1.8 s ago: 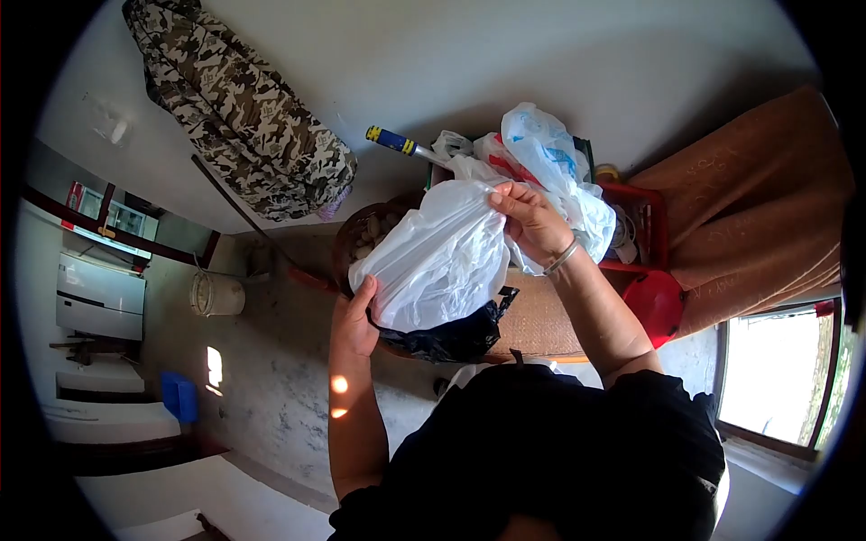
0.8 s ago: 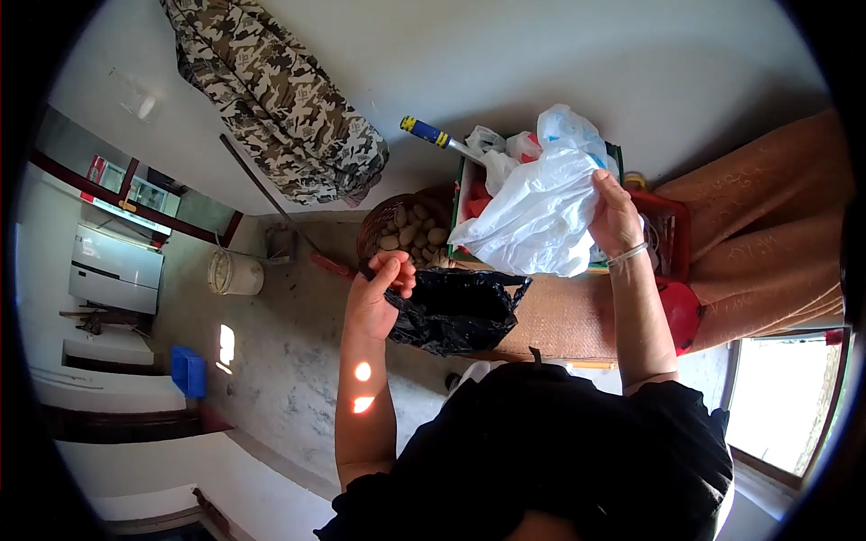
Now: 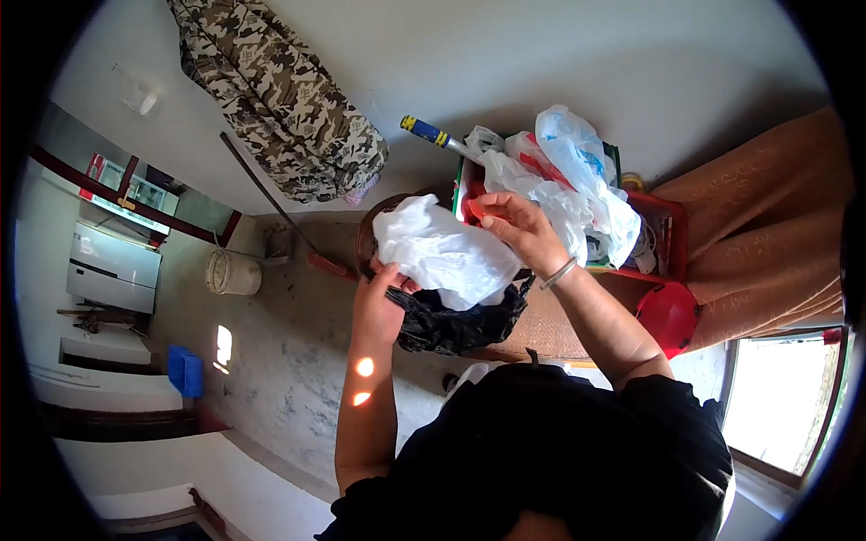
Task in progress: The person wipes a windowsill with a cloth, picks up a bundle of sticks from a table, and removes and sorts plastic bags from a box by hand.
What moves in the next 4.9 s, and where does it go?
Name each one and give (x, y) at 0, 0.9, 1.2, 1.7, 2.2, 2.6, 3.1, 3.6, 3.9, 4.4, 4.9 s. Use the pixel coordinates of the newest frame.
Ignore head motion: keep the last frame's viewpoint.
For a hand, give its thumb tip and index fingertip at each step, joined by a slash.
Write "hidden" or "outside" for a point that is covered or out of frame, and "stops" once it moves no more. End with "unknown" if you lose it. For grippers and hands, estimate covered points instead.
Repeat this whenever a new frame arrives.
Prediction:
black plastic bag: (457, 325) (438, 328) (436, 327) (435, 329) (455, 325) (437, 332) (426, 348) (427, 362) (470, 386) (531, 412) (471, 404)
small plain white plastic bag: (444, 253) (444, 250) (449, 246) (435, 263) (475, 261) (578, 227) (623, 300) (621, 355) (553, 351) (495, 374) (475, 401)
left hand: (392, 264)/(399, 250) (353, 260)/(357, 262) (347, 257)/(352, 259) (371, 258)/(376, 256) (410, 275)/(417, 273) (410, 306)/(394, 312) (381, 321)/(371, 321) (382, 356)/(385, 336) (442, 370)/(428, 322) (473, 412)/(468, 365) (405, 399)/(402, 363)
right hand: (484, 227)/(477, 208) (527, 207)/(523, 198) (553, 195)/(552, 185) (487, 273)/(494, 207) (501, 258)/(486, 242) (605, 234)/(596, 220) (647, 315)/(646, 296) (639, 373)/(644, 354) (583, 378)/(572, 352) (517, 377)/(511, 355) (585, 260)/(609, 223)

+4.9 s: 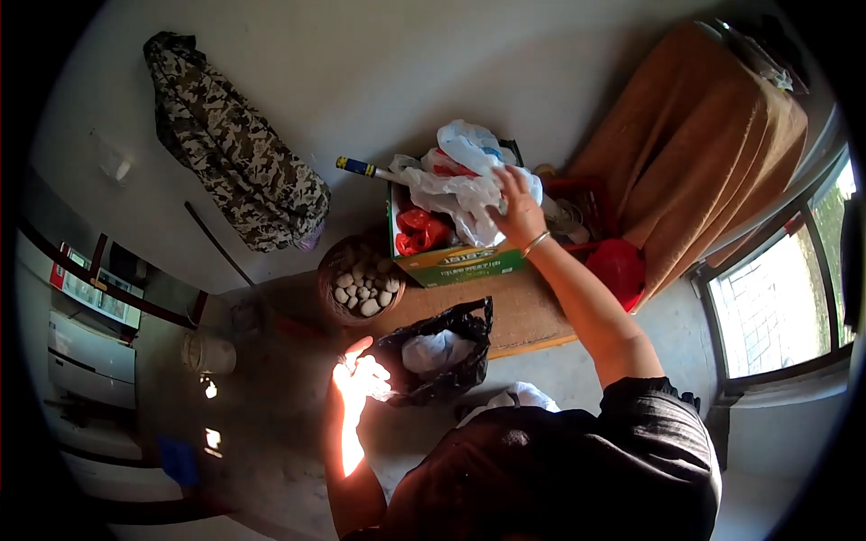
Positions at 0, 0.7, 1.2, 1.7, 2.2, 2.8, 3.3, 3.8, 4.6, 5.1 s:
black plastic bag: (433, 356) (432, 338) (448, 284) (451, 309) (428, 303) (410, 292) (432, 283) (430, 292) (428, 298) (400, 325)
small plain white plastic bag: (436, 352) (430, 330) (446, 274) hidden hidden hidden hidden hidden hidden hidden
white plastic bag with pale blue print: (476, 149) (500, 138) (543, 106) (438, 267) (432, 255) (424, 300) (460, 273) (446, 294) hidden hidden
white plastic bag with red stripe and blue lettering: (444, 165) (444, 165) (444, 165) (444, 165) (444, 165) (444, 165) (472, 169) (455, 156) (381, 259) (381, 248)
orange plastic bag: hidden (474, 149) (474, 149) (474, 149) (474, 149) (474, 149) (459, 146) (465, 135) (395, 185) (485, 140)
left hand: (371, 358)/(364, 333) (368, 307)/(370, 295) (404, 262)/(401, 250) (407, 257)/(391, 238) (386, 263)/(375, 247) (392, 263)/(383, 246) (376, 287)/(375, 277) (381, 286)/(384, 281) (400, 244)/(391, 236) (346, 271)/(334, 264)
right hand: (491, 210)/(497, 174) (546, 145)/(543, 145) (570, 104)/(535, 95) (406, 342)/(389, 330) (461, 248)/(447, 207) (418, 349)/(408, 351) (463, 162)/(460, 156) (486, 154)/(489, 150) (431, 207)/(423, 197) (503, 133)/(495, 127)

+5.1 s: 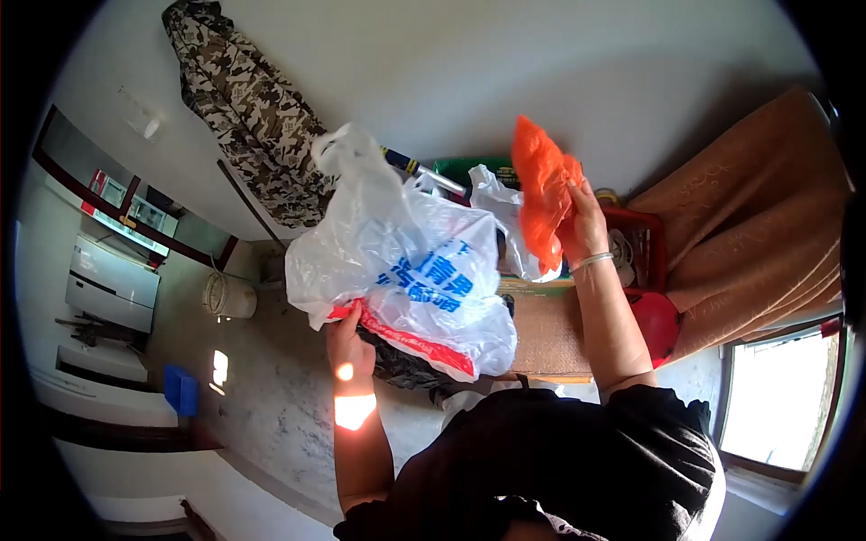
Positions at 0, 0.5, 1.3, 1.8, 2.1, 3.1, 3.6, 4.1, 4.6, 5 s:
black plastic bag: (403, 368) (433, 370) (498, 331) (483, 322) (486, 343) (484, 327) (467, 370) (451, 353) (468, 342) (401, 369)
white plastic bag with red stripe and blue lettering: (406, 264) (401, 239) (369, 275) (373, 283) (363, 288) (363, 278) (373, 293) (355, 295) (398, 322) (434, 300)
orange plastic bag: (544, 187) (392, 286) (436, 287) (426, 318) (428, 311) (422, 312) (444, 306) (429, 301) (459, 177) (338, 271)
left hand: (356, 303)/(346, 287) (397, 304)/(396, 278) (375, 310)/(369, 296) (373, 322)/(370, 304) (366, 323)/(368, 308) (371, 326)/(367, 312) (367, 333)/(370, 325) (340, 323)/(345, 315) (345, 313)/(364, 290) (349, 309)/(355, 291)
right hand: (568, 179)/(561, 167) (428, 343)/(417, 336) (479, 238)/(477, 239) (436, 266)/(433, 238) (467, 242)/(460, 243) (457, 235)/(453, 238) (497, 202)/(494, 210) (489, 220)/(485, 210) (440, 266)/(433, 262) (417, 335)/(411, 283)

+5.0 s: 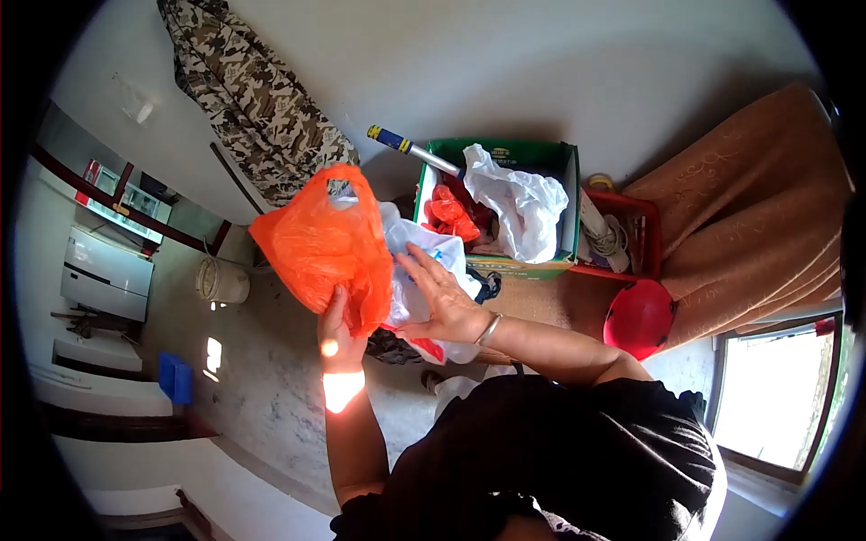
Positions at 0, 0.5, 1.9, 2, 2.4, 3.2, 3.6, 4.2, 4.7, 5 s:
black plastic bag: (392, 349) (382, 351) (406, 349) (416, 340) (417, 315) (386, 357) (389, 359) (421, 331) (415, 337) (413, 332)
small plain white plastic bag: hidden hidden hidden hidden (429, 303) (418, 337) (414, 349) (328, 305) (311, 336) (308, 324)
white plastic bag with pale blue print: hidden hidden (416, 296) (410, 279) (461, 169) (390, 211) (390, 211) (390, 211) (425, 216) (486, 186)
white plastic bag with red stripe and blue lettering: (426, 277) (422, 309) (446, 165) (459, 147) (471, 151) (498, 159) (498, 159) (498, 159) (498, 159) (522, 119)
orange plastic bag: (329, 246) (320, 246) (296, 316) (303, 308) (317, 297) (287, 331) (260, 335) (277, 324) (344, 362) (338, 355)
crumpled white plastic bag with faint red print: (518, 203) (518, 203) (518, 203) (518, 203) (518, 203) (518, 203) (518, 203) (518, 203) (518, 203) (534, 222)
left hand: (340, 287)/(347, 269) (326, 287)/(337, 266) (273, 345)/(283, 324) (280, 335)/(290, 316) (299, 319)/(308, 301) (247, 382)/(258, 350) (242, 393)/(246, 367) (313, 351)/(329, 332) (295, 359)/(304, 342) (286, 353)/(301, 334)
right hand: (409, 313)/(403, 259) (408, 305)/(401, 261) (440, 251)/(420, 239) (452, 221)/(430, 208) (590, 86)/(596, 64) (390, 334)/(388, 325) (409, 342)/(408, 335) (357, 353)/(333, 353) (453, 210)/(441, 173) (527, 171)/(559, 131)

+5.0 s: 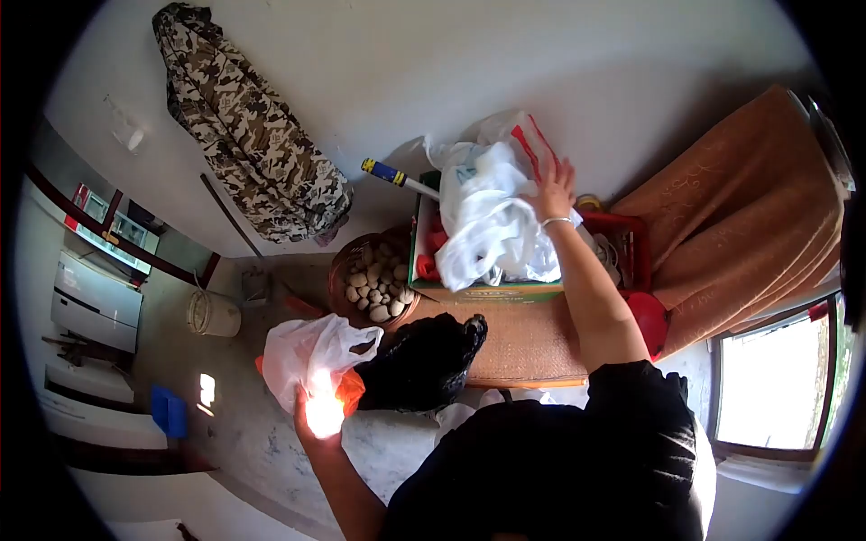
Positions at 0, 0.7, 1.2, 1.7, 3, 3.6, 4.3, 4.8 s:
black plastic bag: (419, 362) (392, 406) (282, 395) (292, 407) (391, 403) (318, 443) (306, 383) (303, 431)
small plain white plastic bag: (314, 360) (283, 330) (373, 292) (418, 279) (341, 376) (296, 371) (273, 406) (266, 408)
white plastic bag with pale blue print: (483, 216) (401, 245) hidden hidden hidden hidden (269, 344) hidden
white plastic bag with red stripe and blue lettering: (514, 149) (374, 323) (339, 323) (314, 322) (422, 336) hidden hidden hidden
orange plastic bag: (346, 390) (328, 356) (423, 352) (460, 356) (363, 418) (322, 419) (295, 432) (292, 429)
crumpled white plastic bag with faint red print: (534, 250) hidden hidden hidden (334, 270) (334, 270) (330, 263) (295, 273)
left hand: (295, 390)/(307, 370) (281, 330)/(299, 301) (349, 306)/(382, 294) (378, 296)/(403, 283) (312, 392)/(332, 378) (265, 389)/(286, 377) (257, 418)/(270, 407) (257, 419)/(266, 407)
right hand: (520, 199)/(549, 158) (411, 363)/(400, 341) (373, 399)/(359, 387) (385, 383)/(371, 368) (430, 343)/(448, 318) (354, 442)/(343, 441) (363, 275)/(375, 242) (341, 278)/(337, 281)

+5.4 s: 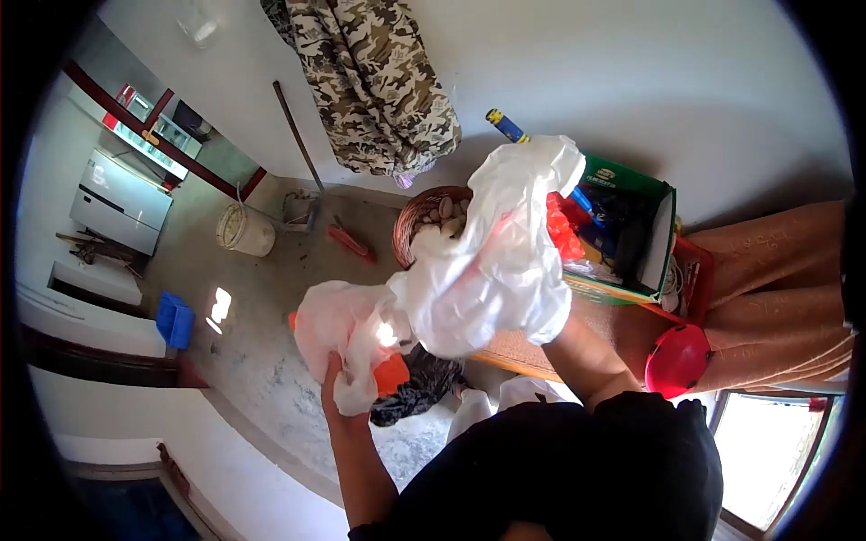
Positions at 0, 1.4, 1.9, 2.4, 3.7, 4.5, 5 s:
black plastic bag: (419, 385) (546, 352) (529, 382) (519, 361) (512, 395) (534, 398) (584, 326)
small plain white plastic bag: (349, 338) (450, 315) (473, 310) (417, 341) (422, 313) (463, 322) (522, 301)
orange plastic bag: (390, 373) (480, 394) (493, 387) (444, 399) (462, 381) (488, 399) (546, 382)
crumpled white plastic bag with faint red print: (494, 257) (546, 319) (552, 349) (598, 328) hidden (635, 386) (663, 356)
red plastic bag: (563, 227) (563, 227) (563, 227) (545, 227) (537, 264) (541, 261) (478, 412)
left hand: (331, 350)/(349, 326) (400, 336)/(422, 301) (426, 324)/(453, 298) (382, 358)/(396, 331) (471, 347)/(457, 307) (497, 348)/(476, 308) (525, 305)/(519, 274)
right hand: (494, 246)/(475, 229) (532, 321)/(530, 298) (412, 390)/(399, 378) (551, 227)/(567, 203) (654, 227)/(650, 226) (613, 273)/(598, 239) (460, 373)/(446, 352)

